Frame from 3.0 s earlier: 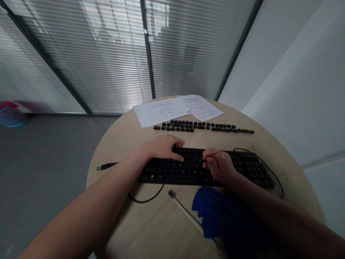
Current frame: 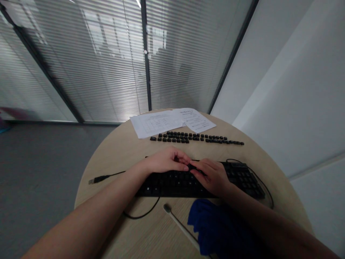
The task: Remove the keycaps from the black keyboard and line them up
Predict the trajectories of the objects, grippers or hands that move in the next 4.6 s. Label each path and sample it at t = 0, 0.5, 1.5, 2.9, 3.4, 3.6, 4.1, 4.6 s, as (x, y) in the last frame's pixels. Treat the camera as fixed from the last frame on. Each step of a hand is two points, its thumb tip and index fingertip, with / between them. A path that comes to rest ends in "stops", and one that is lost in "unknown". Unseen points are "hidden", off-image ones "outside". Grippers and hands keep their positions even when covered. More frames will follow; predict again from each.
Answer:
wire keycap puller: hidden hidden (210, 154) (208, 160) (208, 161) (207, 163) (207, 169) (207, 163)
black keycap: (191, 167) (199, 149) (191, 141) stops
left hand: (189, 171)/(194, 169) (180, 162)/(180, 162) (179, 166)/(180, 163) (180, 162)/(179, 162) (180, 162)/(179, 163) (180, 162)/(180, 163) (180, 162)/(179, 162) (181, 161)/(183, 159)
right hand: (192, 170)/(188, 165) (200, 151)/(198, 149) (194, 142)/(192, 140) (211, 153)/(207, 163) (204, 157)/(205, 167) (201, 164)/(204, 172) (204, 168)/(206, 175) (210, 162)/(206, 165)

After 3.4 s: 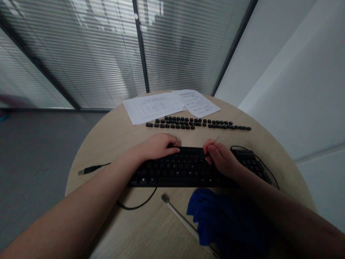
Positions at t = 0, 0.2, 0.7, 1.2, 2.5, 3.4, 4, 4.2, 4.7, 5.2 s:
wire keycap puller: (210, 150) (208, 152) (208, 158) (208, 152) (198, 155) hidden hidden hidden hidden hidden
black keycap: hidden hidden hidden (192, 149) (182, 144) (194, 155) (203, 132) (199, 129) (197, 128) (197, 127)
left hand: (179, 151)/(178, 151) (178, 150)/(178, 151) (178, 150)/(178, 150) (179, 149)/(182, 147) (182, 146)/(182, 144) (193, 160)/(196, 158) (172, 146)/(174, 147) stops
right hand: (205, 145)/(205, 156) (202, 153)/(204, 161) (205, 157)/(207, 165) (212, 152)/(207, 154) (206, 166)/(198, 164) (196, 158)/(192, 153) (204, 134)/(203, 132) (200, 131)/(199, 130) (198, 130)/(197, 127) (209, 123)/(208, 125)

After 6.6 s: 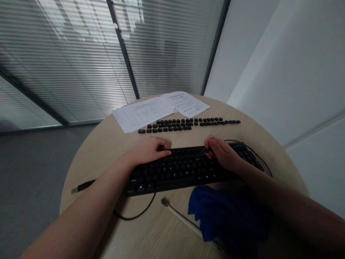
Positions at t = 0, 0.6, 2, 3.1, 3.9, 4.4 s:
wire keycap puller: (208, 149) (208, 150) (206, 154) (196, 163) (210, 148) hidden
black keycap: hidden hidden hidden (182, 157) (179, 150) (190, 163)
left hand: (170, 153)/(166, 154) (170, 153)/(167, 154) (171, 155)/(167, 154) (181, 160)/(182, 158) (177, 155)/(180, 151) (187, 168)/(191, 154)
right hand: (209, 138)/(207, 150) (202, 146)/(205, 154) (200, 155)/(203, 158) (201, 169)/(194, 173) (210, 161)/(200, 151) (196, 166)/(190, 160)

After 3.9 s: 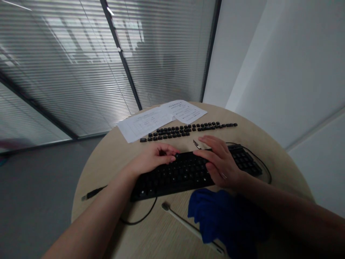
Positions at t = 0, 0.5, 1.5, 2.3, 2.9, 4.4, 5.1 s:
wire keycap puller: (204, 152) hidden hidden hidden (231, 136) (209, 150) (210, 151)
black keycap: (177, 155) (186, 167) (194, 132) (191, 133) stops
left hand: (175, 160)/(179, 156) (184, 172)/(188, 158) (167, 147)/(164, 155) (157, 147)/(158, 154) (152, 143)/(153, 146) (167, 158)/(159, 161) (167, 158)/(159, 161)
right hand: (205, 164)/(195, 155) (192, 169)/(187, 164) (195, 134)/(196, 134) (196, 129)/(196, 130) (237, 117)/(228, 131) (205, 144)/(208, 153) (209, 143)/(208, 154)

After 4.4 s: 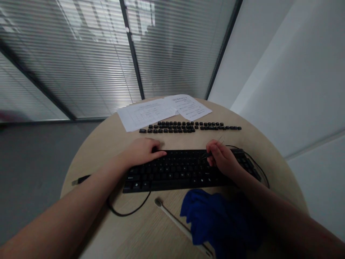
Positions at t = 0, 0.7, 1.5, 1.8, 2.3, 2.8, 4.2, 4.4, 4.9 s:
wire keycap puller: (211, 151) (212, 152) (205, 153) (204, 155) (209, 154) (212, 150) (197, 171) (197, 175) (198, 182)
black keycap: hidden hidden hidden hidden hidden (196, 153) (171, 151) (176, 155) (185, 169)
left hand: (165, 153)/(156, 154) (165, 153)/(156, 154) (164, 152)/(155, 154) (165, 152)/(156, 154) (165, 153)/(156, 154) (164, 152)/(156, 154) (170, 157)/(173, 152) (174, 161)/(179, 155) (184, 172)/(191, 169)
right hand: (208, 144)/(209, 153) (212, 144)/(208, 154) (197, 159)/(199, 161) (195, 161)/(199, 162) (201, 159)/(203, 161) (206, 149)/(205, 154) (202, 176)/(192, 177) (201, 169)/(191, 163) (187, 173)/(182, 166)

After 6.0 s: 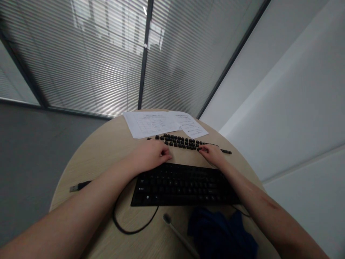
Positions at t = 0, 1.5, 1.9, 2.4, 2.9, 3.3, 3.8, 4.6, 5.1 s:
wire keycap puller: hidden (226, 163) (221, 167) (220, 169) (213, 171) (213, 172) (213, 173) (216, 172) (225, 167)
left hand: (170, 157)/(166, 160) (170, 162)/(167, 164) stops
right hand: (200, 151)/(198, 148) (231, 158)/(222, 162) (221, 163)/(216, 171) (221, 162)/(215, 171) (209, 174)/(209, 177) (207, 176)/(207, 179) (207, 178)/(207, 180) (210, 176)/(211, 178) (218, 166)/(216, 170)

